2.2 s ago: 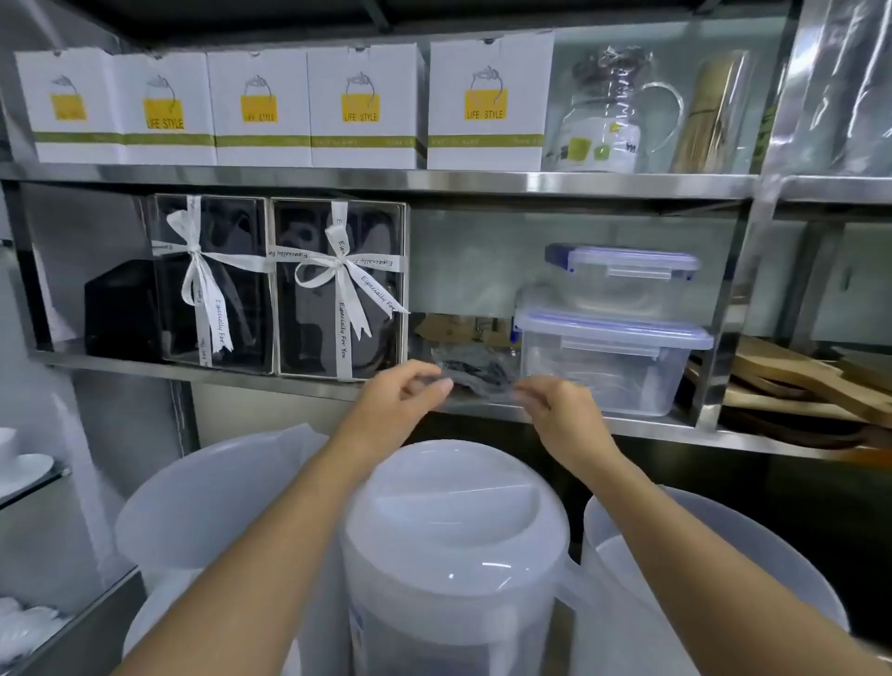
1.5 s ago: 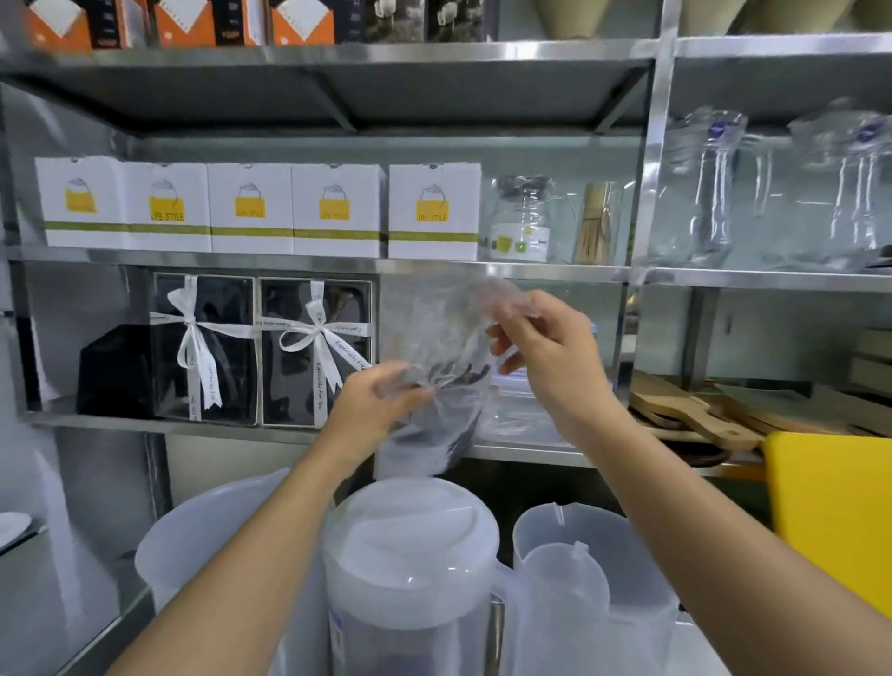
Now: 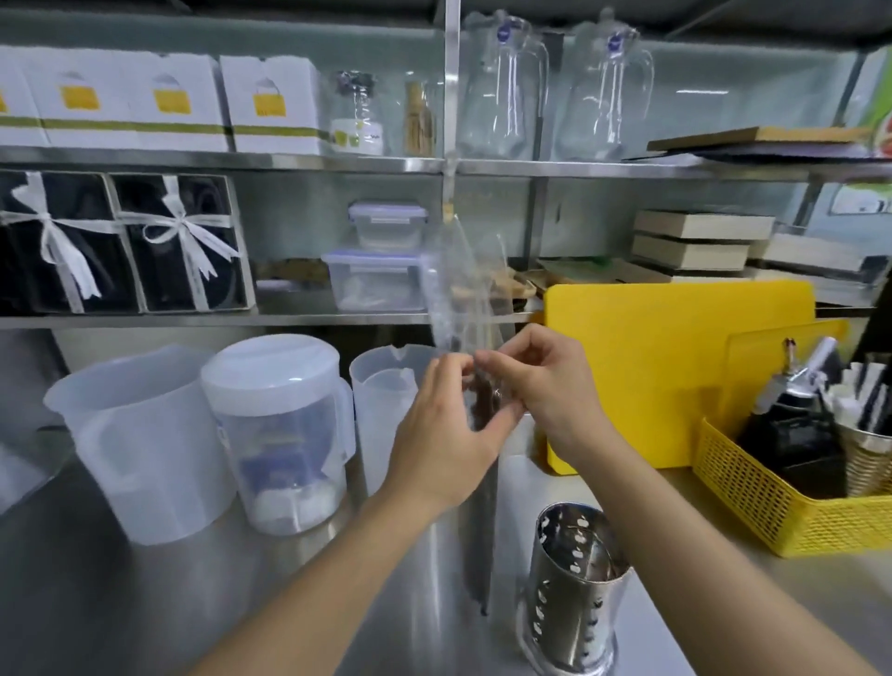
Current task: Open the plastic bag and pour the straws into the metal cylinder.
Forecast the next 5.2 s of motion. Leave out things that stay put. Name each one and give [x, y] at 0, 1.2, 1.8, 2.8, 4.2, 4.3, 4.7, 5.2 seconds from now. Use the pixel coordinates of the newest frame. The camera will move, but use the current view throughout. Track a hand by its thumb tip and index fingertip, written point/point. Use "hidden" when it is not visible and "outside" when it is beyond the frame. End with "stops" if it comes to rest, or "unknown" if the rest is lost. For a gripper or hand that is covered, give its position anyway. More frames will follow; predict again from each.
clear plastic bag: [471, 355] [543, 427] [565, 513] [548, 394] [613, 449] [610, 448] [600, 425] [627, 409]
bunch of black straws: [481, 488] [585, 563] [546, 625] [526, 529] [573, 576] [570, 565] [639, 527] [624, 532]
left hand: [525, 399]/[488, 367] [419, 405]/[469, 394] [552, 432]/[562, 424] [435, 420]/[451, 417] [550, 309]/[540, 309] [543, 300]/[529, 300] [519, 284]/[531, 277] [656, 253]/[613, 282]
right hand: [474, 351]/[500, 363] [618, 407]/[645, 430] [554, 433]/[570, 446] [642, 396]/[673, 396] [728, 415]/[686, 401] [711, 462]/[657, 433] [719, 389]/[723, 390] [710, 461]/[687, 428]

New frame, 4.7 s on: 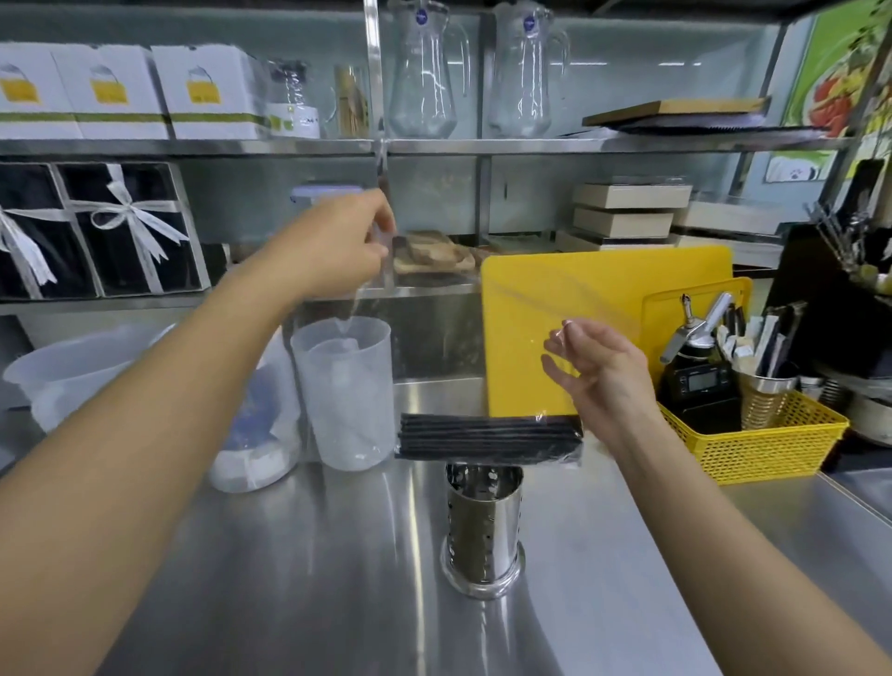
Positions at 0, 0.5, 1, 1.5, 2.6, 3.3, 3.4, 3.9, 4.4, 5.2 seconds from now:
clear plastic bag: [460, 360] [469, 342] [489, 316] [496, 308] [615, 355] [640, 355] [651, 360] [636, 362] [631, 376] [577, 363]
bunch of black straws: [488, 439] [462, 438] [504, 429] [535, 417] [621, 448] [634, 444] [643, 447] [636, 444] [634, 454] [603, 422]
left hand: [380, 243]/[395, 238] [477, 211]/[454, 238] [425, 195]/[385, 142] [360, 322]/[334, 292] [419, 353]/[381, 314] [593, 308]/[575, 272] [591, 299]/[577, 294] [591, 295]/[579, 310] [593, 298]/[583, 310] [501, 296]/[497, 305]
right hand: [563, 328]/[563, 327] [551, 386]/[547, 364] [587, 386]/[586, 387] [607, 376]/[603, 380] [701, 390]/[693, 396] [698, 380]/[694, 384] [701, 379]/[697, 384] [698, 377]/[699, 385] [720, 408]/[722, 403] [680, 341]/[683, 338]

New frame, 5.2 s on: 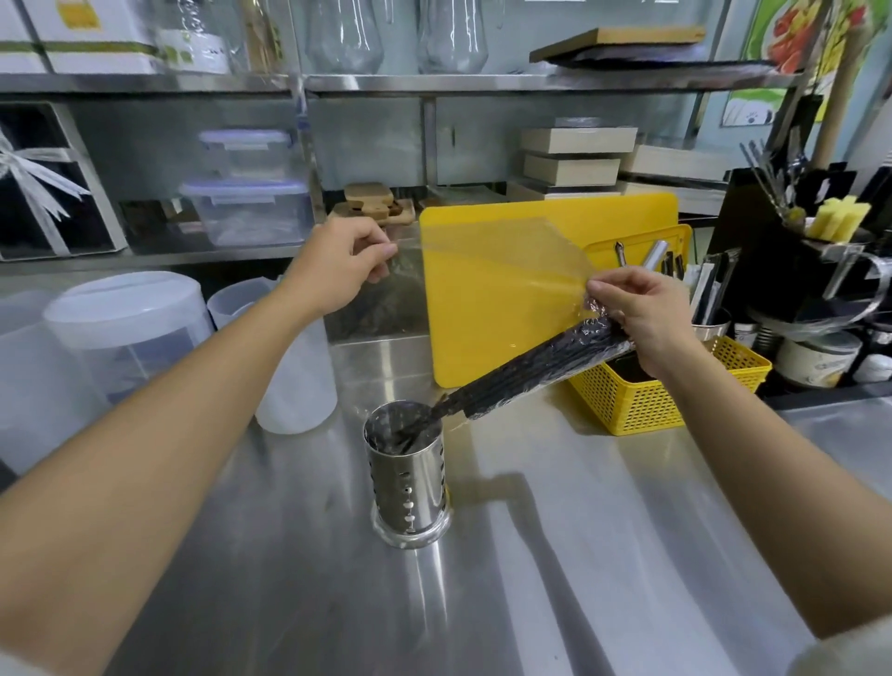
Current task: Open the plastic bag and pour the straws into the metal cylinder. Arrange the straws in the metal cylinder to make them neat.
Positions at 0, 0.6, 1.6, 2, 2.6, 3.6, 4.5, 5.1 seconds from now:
clear plastic bag: [481, 314] [413, 303] [359, 301] [341, 291] [373, 220] [658, 489] [642, 520] [642, 520]
bunch of black straws: [523, 374] [452, 387] [413, 411] [406, 422] stops
left hand: [395, 243]/[396, 253] [317, 281]/[325, 290] [257, 324]/[264, 326] [239, 313]/[245, 317] [245, 220]/[255, 227] [552, 488]/[553, 481] [512, 411]/[519, 411] [385, 412]/[390, 416]
right hand: [587, 287]/[588, 284] [508, 247]/[508, 248] [492, 228]/[489, 231] [489, 200]/[484, 204] [523, 131]/[534, 116] [723, 421]/[739, 409] [578, 414]/[573, 416] [418, 421]/[434, 420]

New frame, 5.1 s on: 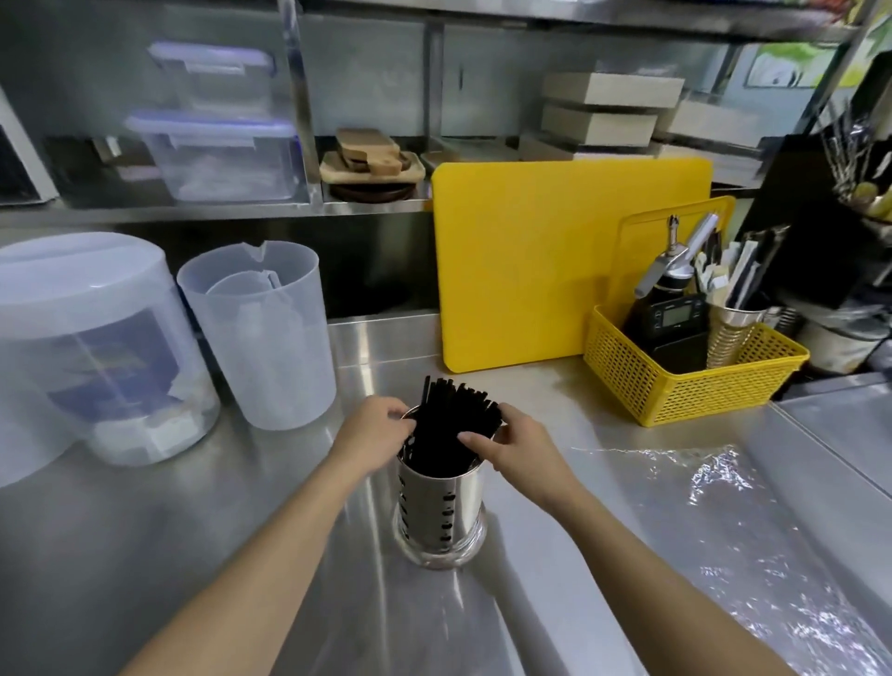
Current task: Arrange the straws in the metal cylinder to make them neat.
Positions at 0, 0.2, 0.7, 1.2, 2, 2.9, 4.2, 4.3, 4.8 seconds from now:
few black straws: hidden hidden hidden hidden hidden [485, 372] [482, 399] hidden hidden
left hand: [415, 417]/[419, 420] [407, 427]/[401, 439] [430, 419]/[417, 396] [461, 408]/[453, 376] [462, 410]/[456, 385] [465, 340]/[457, 337] [473, 408]/[467, 373] [456, 402]/[451, 365] [434, 371]/[437, 359]
right hand: [459, 431]/[475, 427] [465, 427]/[465, 415] [449, 411]/[466, 418] [456, 405]/[482, 417] [461, 405]/[468, 408] [490, 330]/[502, 346] [456, 408]/[462, 412] [459, 422]/[469, 420] [471, 410]/[475, 404]

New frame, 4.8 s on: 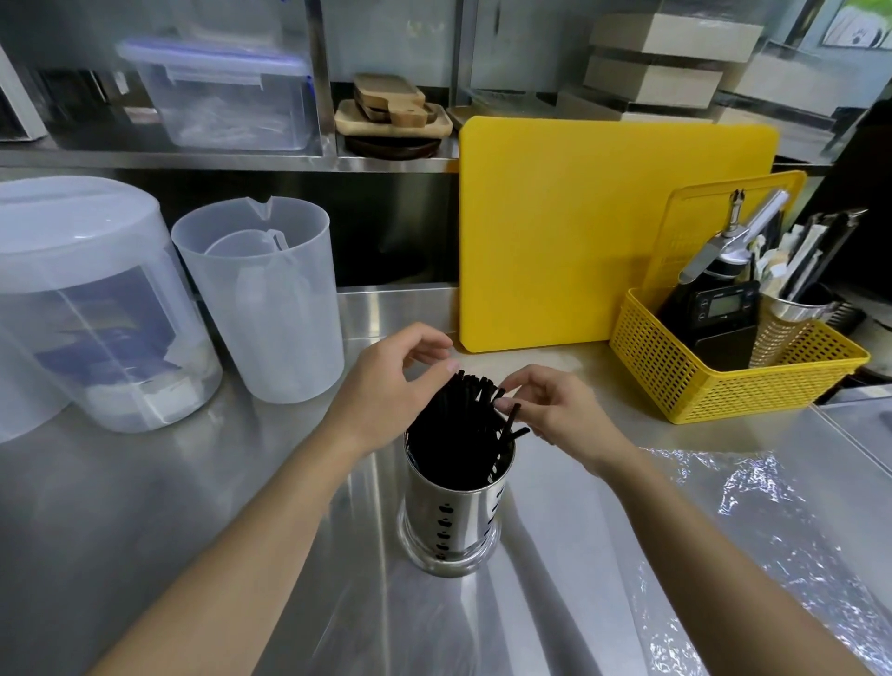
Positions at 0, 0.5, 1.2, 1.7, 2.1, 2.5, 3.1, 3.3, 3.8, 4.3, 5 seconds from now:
single black straw: hidden hidden hidden hidden hidden hidden [557, 287] [522, 281] [460, 298] [452, 374] hidden
left hand: [455, 357]/[459, 343] [438, 388]/[439, 363] [418, 412]/[420, 406] [429, 400]/[425, 405] [398, 368]/[403, 365] [433, 378]/[433, 368] [460, 352]/[459, 328] [466, 323]/[473, 317] [437, 241]/[439, 245] [471, 393]/[464, 387] [442, 370]/[442, 366]
right hand: [492, 401]/[499, 395] [493, 380]/[503, 389] [489, 387]/[498, 394] [490, 391]/[497, 399] [492, 382]/[502, 388] [505, 387]/[509, 392] [616, 215]/[636, 226] [617, 217]/[641, 231] [501, 363]/[505, 357] [498, 381]/[511, 382] [499, 404]/[494, 400]

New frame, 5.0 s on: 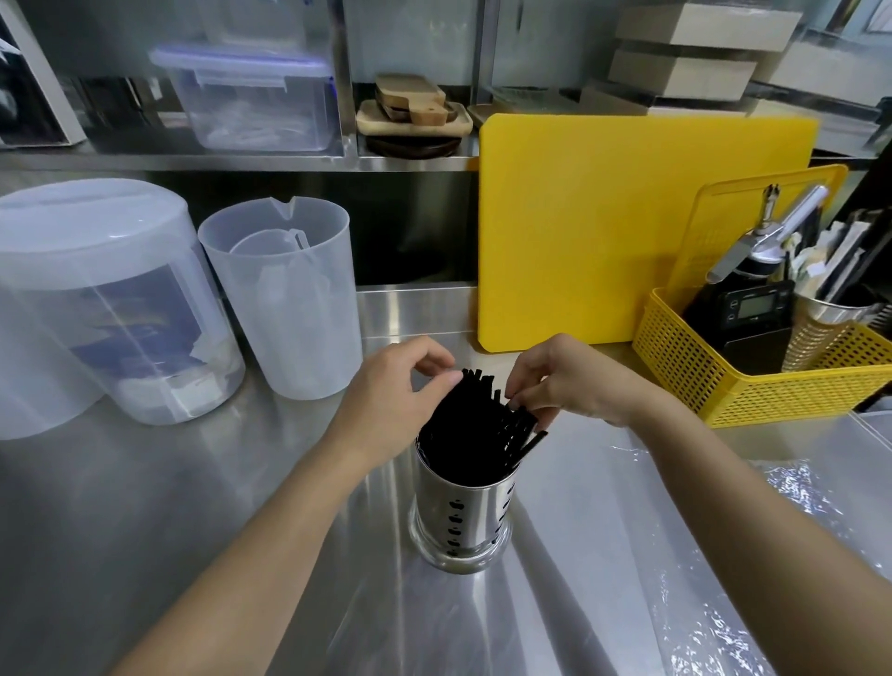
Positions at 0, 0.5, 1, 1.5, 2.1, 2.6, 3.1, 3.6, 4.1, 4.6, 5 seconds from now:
pair of black straws: hidden [496, 328] [448, 300] [531, 263] [485, 401] hidden hidden hidden hidden hidden hidden
single black straw: hidden hidden hidden hidden hidden hidden hidden hidden [420, 325] [438, 297] [473, 310]
single black straw: hidden hidden hidden hidden hidden hidden hidden hidden [516, 349] [525, 251] [409, 320]
left hand: [459, 369]/[458, 365] [514, 344]/[520, 335] [456, 273]/[460, 273] [452, 288]/[464, 319] [512, 354]/[520, 326] [494, 415]/[496, 412] [468, 357]/[474, 354] [485, 375]/[480, 378] [384, 247]/[393, 255] [364, 294]/[364, 290] [390, 281]/[391, 283]
right hand: [516, 404]/[511, 401] [509, 272]/[496, 267] [498, 310]/[465, 283] [510, 261]/[502, 261] [471, 413]/[504, 422] [512, 367]/[505, 368] [475, 364]/[467, 357] [479, 367]/[481, 372] [546, 308]/[547, 312] [604, 284]/[620, 284] [483, 367]/[479, 354]

